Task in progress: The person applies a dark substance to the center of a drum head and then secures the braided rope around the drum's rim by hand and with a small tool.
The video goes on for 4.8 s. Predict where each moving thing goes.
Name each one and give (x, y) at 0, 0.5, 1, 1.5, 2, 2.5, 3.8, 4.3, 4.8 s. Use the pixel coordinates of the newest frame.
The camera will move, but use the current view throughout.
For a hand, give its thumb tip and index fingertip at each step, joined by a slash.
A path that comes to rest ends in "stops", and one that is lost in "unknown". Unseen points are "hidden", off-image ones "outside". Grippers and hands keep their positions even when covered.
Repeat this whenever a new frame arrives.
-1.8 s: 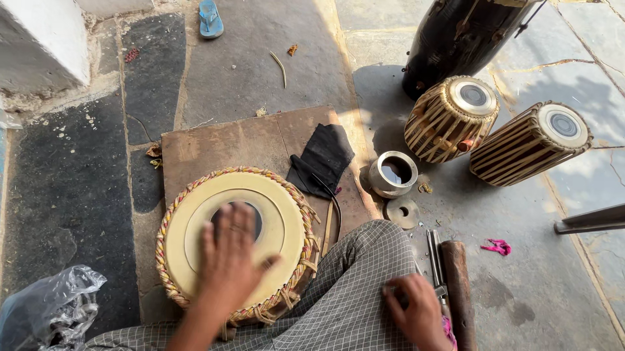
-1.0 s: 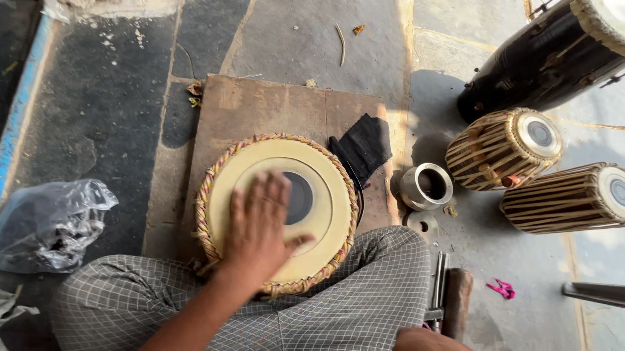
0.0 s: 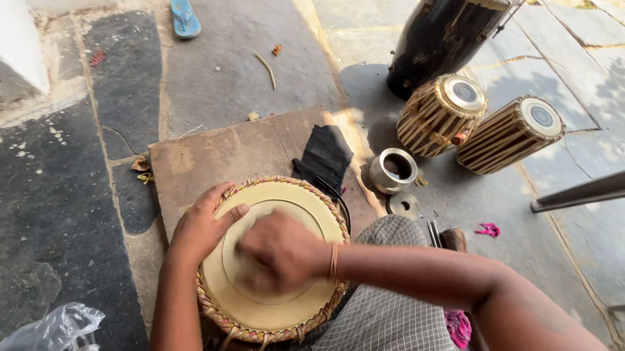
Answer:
left hand: (246, 208)/(231, 183) (247, 213)/(232, 193) (244, 202)/(227, 187) (249, 209)/(233, 194) (245, 207)/(231, 194) (242, 206)/(233, 192) (235, 194)/(230, 192) (232, 196)/(222, 202) (246, 208)/(242, 192)
right hand: (257, 274)/(250, 249) (254, 216)/(256, 200) (262, 305)/(235, 299) (257, 239)/(241, 217) (250, 296)/(224, 296) (252, 249)/(243, 227) (239, 271)/(233, 249) (258, 294)/(254, 277) (256, 325)/(264, 308)

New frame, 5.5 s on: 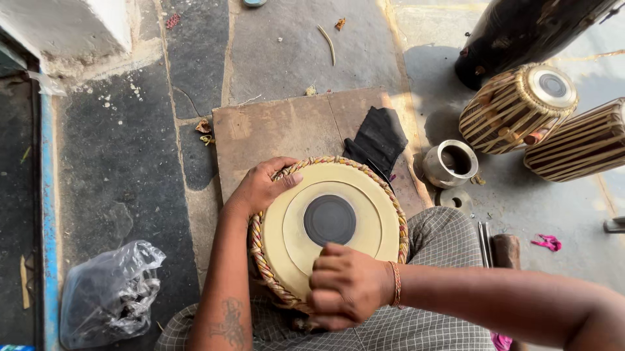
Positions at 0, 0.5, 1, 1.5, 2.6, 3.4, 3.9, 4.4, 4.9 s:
tabla drum with cream head and braided rim: (329, 234) (328, 241) (327, 226) (325, 219) (323, 240) (325, 236) (325, 239) (327, 231) (325, 233)
left hand: (301, 175)/(299, 160) (298, 178)/(296, 168) (285, 163)/(264, 171) (301, 177)/(287, 142) (307, 188)/(292, 160) (303, 182)/(294, 161) (300, 188)/(292, 169) (301, 176)/(291, 159) (294, 174)/(291, 168)
right hand: (314, 282)/(318, 269) (296, 219)/(297, 204) (290, 258)/(285, 243) (289, 305)/(300, 287) (301, 298)/(311, 282) (316, 247)/(322, 230) (327, 280)/(322, 266) (324, 256)/(317, 239) (287, 275)/(290, 259)

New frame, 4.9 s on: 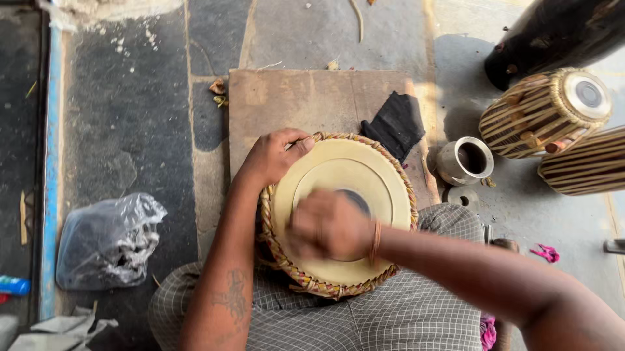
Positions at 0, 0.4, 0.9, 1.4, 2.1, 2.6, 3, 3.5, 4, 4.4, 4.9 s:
tabla drum with cream head and braided rim: (338, 213) (342, 225) (344, 216) (343, 210) (343, 218) (346, 207) (332, 214) (330, 219) (336, 211) (333, 212) (342, 209)
left hand: (310, 149)/(306, 142) (311, 153)/(310, 150) (309, 138)/(308, 135) (306, 142)/(305, 141) (308, 144)/(305, 140) (305, 134)/(298, 130) (307, 149)/(300, 124) (308, 155)/(310, 138) (309, 148)/(308, 129) (309, 151)/(309, 133) (316, 150)/(316, 130)
right hand: (297, 252)/(301, 236) (298, 227)/(297, 209) (289, 252)/(288, 234) (297, 208)/(301, 193) (288, 201)/(298, 187) (305, 256)/(312, 240) (323, 294)/(335, 280) (323, 208)/(340, 199) (335, 265)/(337, 255) (331, 237)/(339, 233) (336, 230)/(345, 220)

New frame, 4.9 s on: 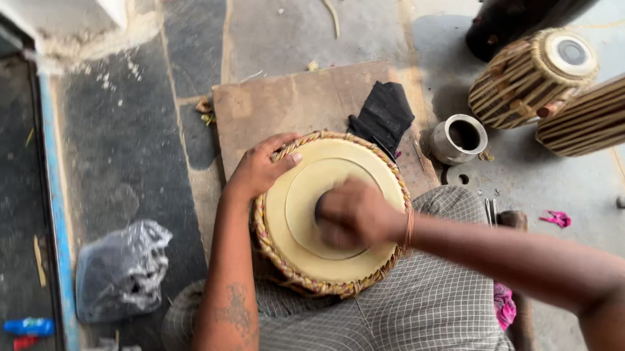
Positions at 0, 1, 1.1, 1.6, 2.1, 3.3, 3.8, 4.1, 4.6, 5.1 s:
tabla drum with cream head and braided rim: (333, 212) (335, 217) (329, 207) (332, 220) (332, 211) (332, 218) (338, 210) (336, 228) (333, 217) (336, 208)
left hand: (302, 157)/(300, 137) (306, 156)/(294, 137) (303, 156)/(293, 135) (309, 168)/(300, 146) (308, 156)/(300, 131) (306, 162)/(296, 146) (307, 148)/(301, 139) (300, 153)/(296, 148) (299, 152)/(296, 150) (296, 136)/(295, 135)
right hand: (328, 234)/(336, 222) (323, 234)/(335, 214) (319, 304)/(334, 284) (320, 202)/(330, 193) (319, 258)/(327, 248) (306, 219)/(305, 205) (307, 260)/(306, 248) (299, 256)/(296, 242) (301, 225)/(299, 213) (313, 266)/(311, 259)

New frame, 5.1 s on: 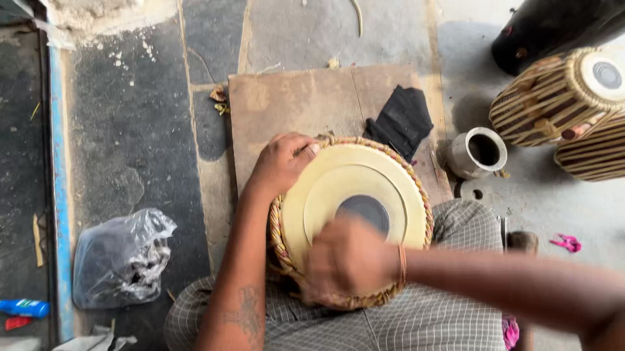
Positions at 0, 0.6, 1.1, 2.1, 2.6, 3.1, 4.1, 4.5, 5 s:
tabla drum with cream head and braided rim: (351, 220) (341, 222) (342, 227) (347, 227) (348, 223) (348, 231) (341, 233) (342, 229) (345, 221)
left hand: (317, 142)/(314, 140) (311, 149)/(309, 145) (309, 153)/(305, 148) (309, 149)/(305, 143) (309, 152)/(307, 148) (310, 155)/(307, 151) (302, 157)/(296, 156) (304, 155)/(296, 155) (308, 152)/(301, 148)
right hand: (322, 278)/(322, 271) (335, 217)/(342, 206) (346, 283)/(346, 269) (348, 276)/(361, 271) (351, 223)/(360, 211) (338, 288)/(344, 276) (331, 278)/(340, 265) (334, 305)/(350, 293) (344, 216)/(348, 202)

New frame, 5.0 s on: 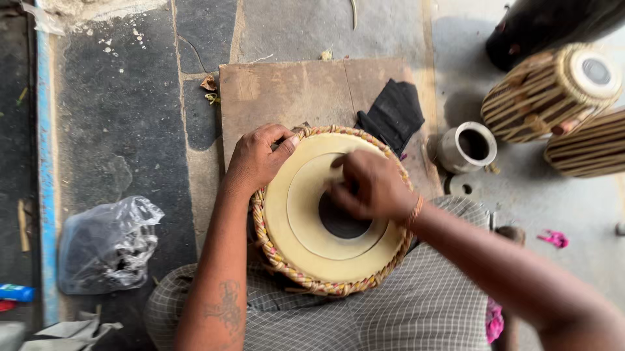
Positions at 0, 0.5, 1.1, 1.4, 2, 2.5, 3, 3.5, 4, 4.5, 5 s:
left hand: (293, 142)/(287, 138) (287, 141)/(280, 141) (293, 144)/(283, 144) (294, 143)/(284, 143) (298, 144)/(298, 125) (296, 140)/(291, 136) (312, 141)/(317, 119) (295, 139)/(299, 129) (306, 151)/(303, 130) (310, 147)/(306, 125) (313, 148)/(305, 117)
right hand: (330, 203)/(334, 189) (325, 241)/(334, 221) (333, 184)/(339, 178) (321, 214)/(331, 207) (303, 282)/(323, 267) (304, 221)/(307, 210) (297, 197)/(297, 175) (289, 260)/(305, 252) (308, 216)/(317, 208) (322, 211)/(339, 203) (318, 251)/(330, 247)

